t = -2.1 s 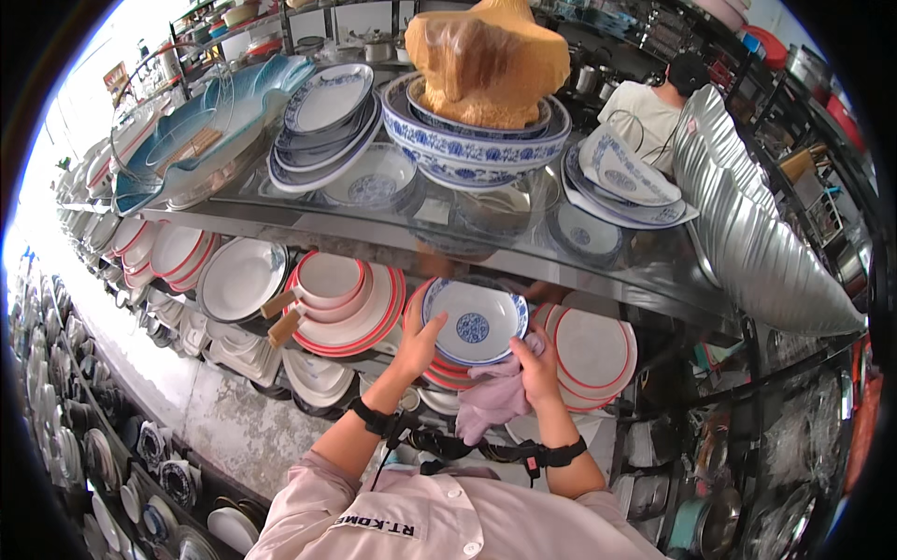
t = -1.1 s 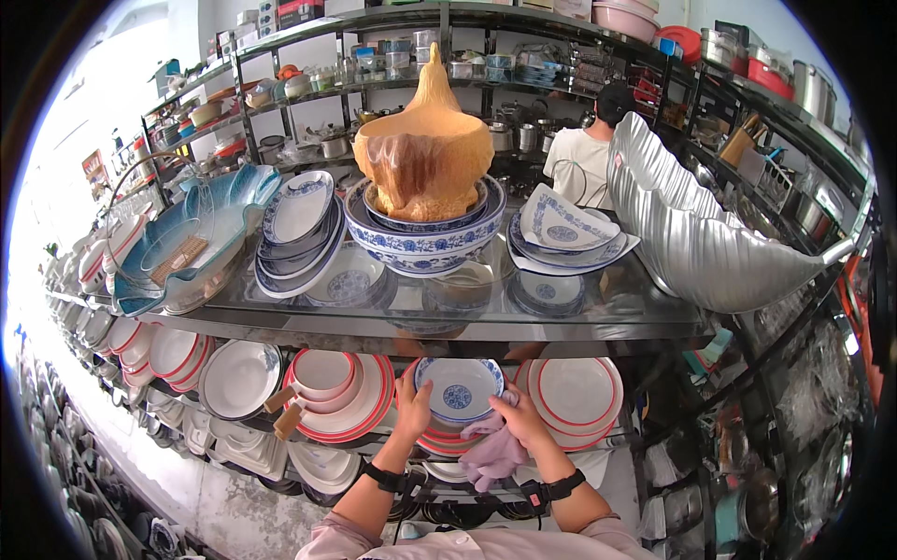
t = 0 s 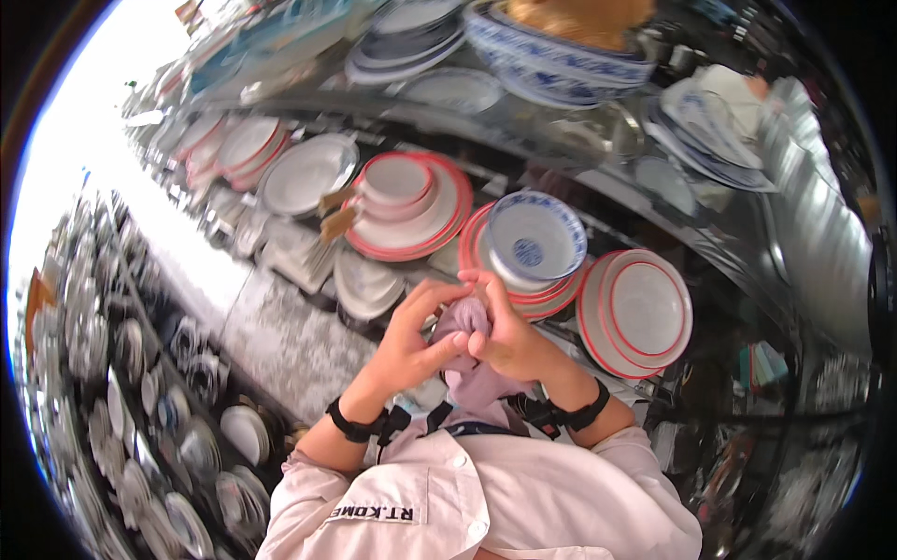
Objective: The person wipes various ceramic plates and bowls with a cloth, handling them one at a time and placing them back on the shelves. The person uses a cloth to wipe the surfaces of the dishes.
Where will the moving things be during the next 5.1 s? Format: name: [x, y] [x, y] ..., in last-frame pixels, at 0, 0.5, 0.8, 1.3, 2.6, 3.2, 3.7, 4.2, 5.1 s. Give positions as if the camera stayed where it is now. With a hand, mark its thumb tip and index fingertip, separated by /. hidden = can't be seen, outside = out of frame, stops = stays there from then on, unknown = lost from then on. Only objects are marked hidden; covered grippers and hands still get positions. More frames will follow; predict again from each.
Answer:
pink cloth: [471, 353] [352, 442] [319, 548] outside outside outside outside outside outside
left hand: [473, 345]/[467, 292] [351, 455]/[314, 417] outside/[285, 551] outside outside outside outside outside outside
right hand: [465, 341]/[465, 275] [337, 440]/[330, 398] [322, 525]/[307, 518] outside outside outside [267, 557]/[264, 553] [242, 542]/[240, 542] [297, 552]/[295, 529]

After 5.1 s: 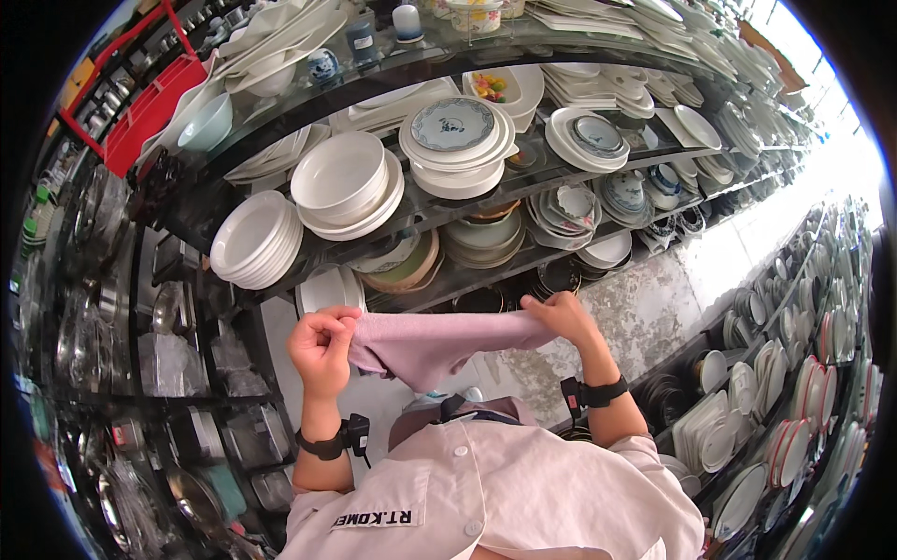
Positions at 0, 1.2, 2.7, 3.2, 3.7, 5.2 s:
pink cloth: [439, 343] [480, 320] [721, 320] [700, 262] [680, 190] [630, 154]
left hand: [349, 321]/[342, 329] [397, 305]/[400, 294] [722, 319]/[726, 316] [681, 227]/[676, 219] [604, 163]/[593, 143] [599, 160]/[581, 156]
right hand: [528, 304]/[549, 321] [570, 327]/[576, 308] [718, 334]/[717, 301] [714, 277]/[704, 269] [691, 183]/[683, 179] [627, 141]/[620, 149]

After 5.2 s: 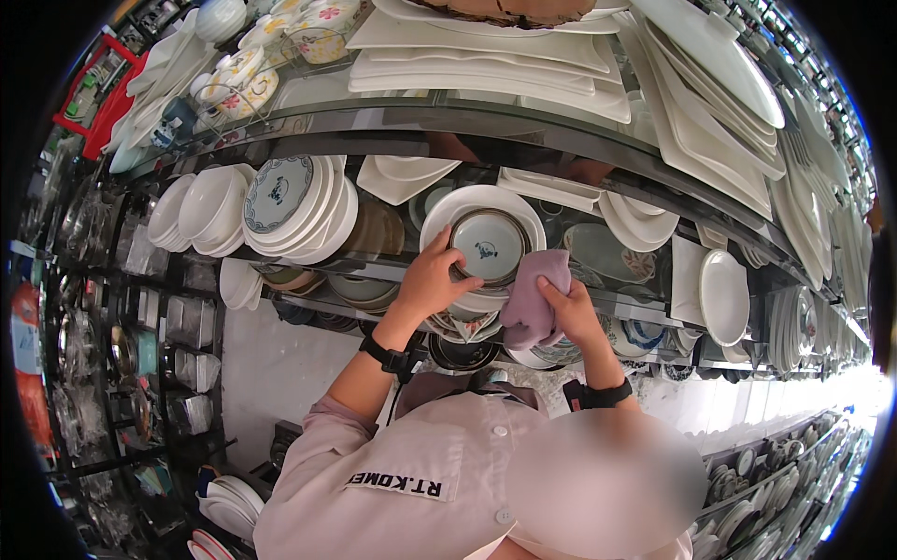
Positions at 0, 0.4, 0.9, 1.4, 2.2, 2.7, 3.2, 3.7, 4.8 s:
pink cloth: [535, 298] [540, 301] [544, 304] [603, 281] [582, 417] [642, 508] [632, 559] outside [753, 406]
small brown-rimmed dish with blue motif: [488, 245] [489, 244] [500, 246] [541, 293] [515, 435] [607, 506] outside outside [739, 419]
left hand: [478, 283]/[458, 266] [480, 277]/[460, 261] [491, 286]/[471, 266] [521, 320]/[522, 275] [521, 434]/[566, 399] [585, 519]/[629, 476] [604, 555]/outside outside/[677, 546] [736, 414]/[767, 382]
right hand: [540, 279]/[534, 281] [545, 281]/[539, 282] [572, 271]/[557, 272] [574, 292]/[570, 271] [533, 440]/[555, 395] [610, 506]/[631, 480] outside/[629, 541] outside/[657, 545] [750, 423]/[740, 398]

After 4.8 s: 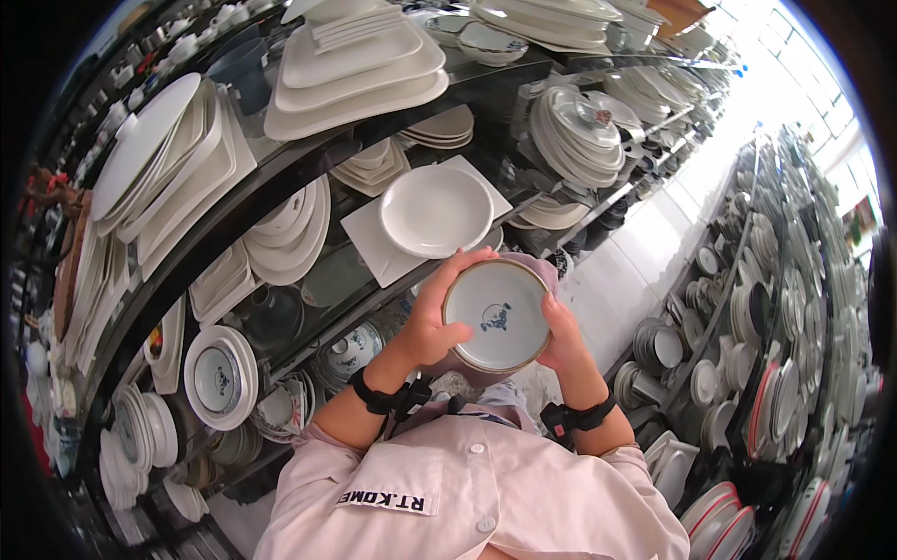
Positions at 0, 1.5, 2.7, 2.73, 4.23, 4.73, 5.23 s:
pink cloth: [535, 272] [450, 239] [451, 250] [450, 252] [499, 222] [498, 235] [495, 234]
small brown-rimmed dish with blue motif: [498, 315] [419, 220] [428, 253] [433, 248] [442, 209] [432, 218] [431, 217]
left hand: [467, 323]/[482, 248] [437, 235]/[397, 192] [412, 245]/[410, 212] [421, 241]/[419, 210] [423, 227]/[403, 218] [415, 234]/[396, 224] [416, 237]/[393, 230]
right hand: [543, 293]/[511, 281] [468, 269]/[454, 259] [459, 266]/[440, 241] [458, 268]/[434, 235] [468, 199]/[469, 191] [467, 216]/[457, 201] [466, 219]/[455, 197]

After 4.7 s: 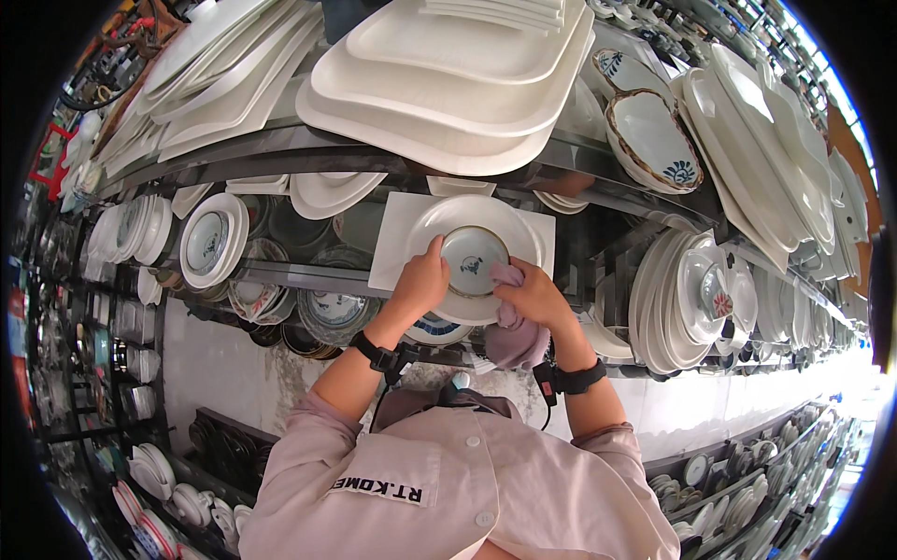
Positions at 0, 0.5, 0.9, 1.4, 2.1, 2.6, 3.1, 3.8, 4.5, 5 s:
pink cloth: [514, 329] [514, 324] [516, 317] [378, 316] [251, 289] [252, 293] [245, 292] [288, 285] [400, 369] [521, 424]
larger brown-rimmed dish with blue motif: [207, 242] [207, 242] [207, 242] [207, 242] [205, 243] [219, 239] [217, 240] [208, 254] [333, 366] [439, 425]
left hand: [443, 262]/[438, 237] [448, 262]/[436, 237] [434, 261]/[421, 238] [293, 275]/[290, 261] [219, 275]/[189, 243] [224, 274]/[200, 242] [223, 272]/[211, 268] [204, 298]/[200, 284] [300, 402]/[290, 372] [377, 451]/[387, 361]
right hand: [500, 289]/[512, 262] [498, 290]/[516, 256] [508, 279]/[515, 263] [394, 267]/[377, 255] [232, 253]/[251, 233] [233, 259]/[254, 228] [225, 253]/[250, 231] [311, 238]/[302, 235] [370, 377]/[408, 329] [501, 427]/[521, 389]

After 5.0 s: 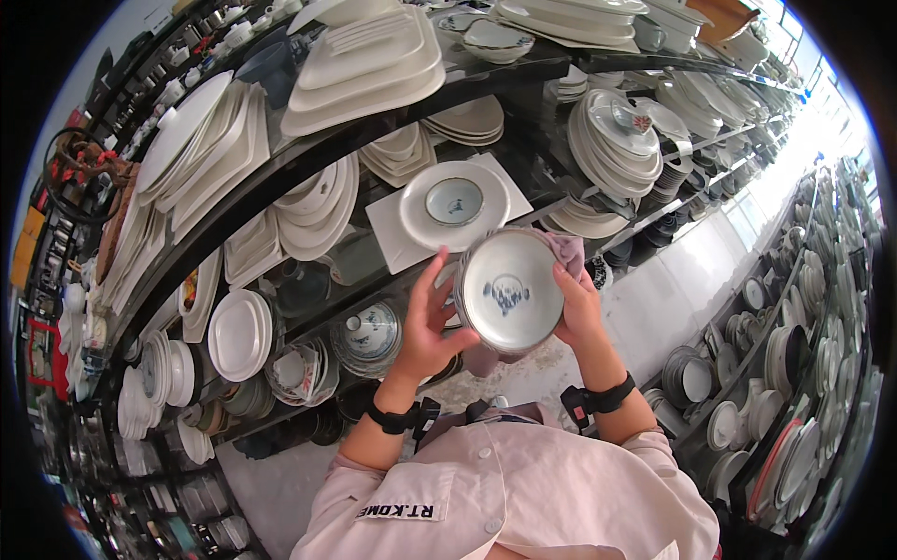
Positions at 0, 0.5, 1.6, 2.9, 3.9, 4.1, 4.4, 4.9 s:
pink cloth: [566, 256] [599, 273] [539, 334] [450, 392] [449, 402] [440, 408] [469, 387] [458, 393]
larger brown-rimmed dish with blue motif: [510, 291] [545, 309] [462, 389] [356, 448] [359, 439] [364, 466] [367, 430] [371, 437]
left hand: [478, 335]/[440, 255] [496, 320]/[502, 255] [441, 371]/[473, 306] [362, 409]/[368, 355] [357, 422]/[358, 360] [357, 432]/[377, 381] [353, 409]/[355, 360] [361, 397]/[370, 358]
right hand: [554, 265]/[546, 236] [597, 286]/[579, 253] [521, 356]/[517, 311] [426, 410]/[428, 371] [419, 426]/[432, 369] [416, 429]/[413, 383] [437, 398]/[445, 359] [425, 411]/[435, 369]

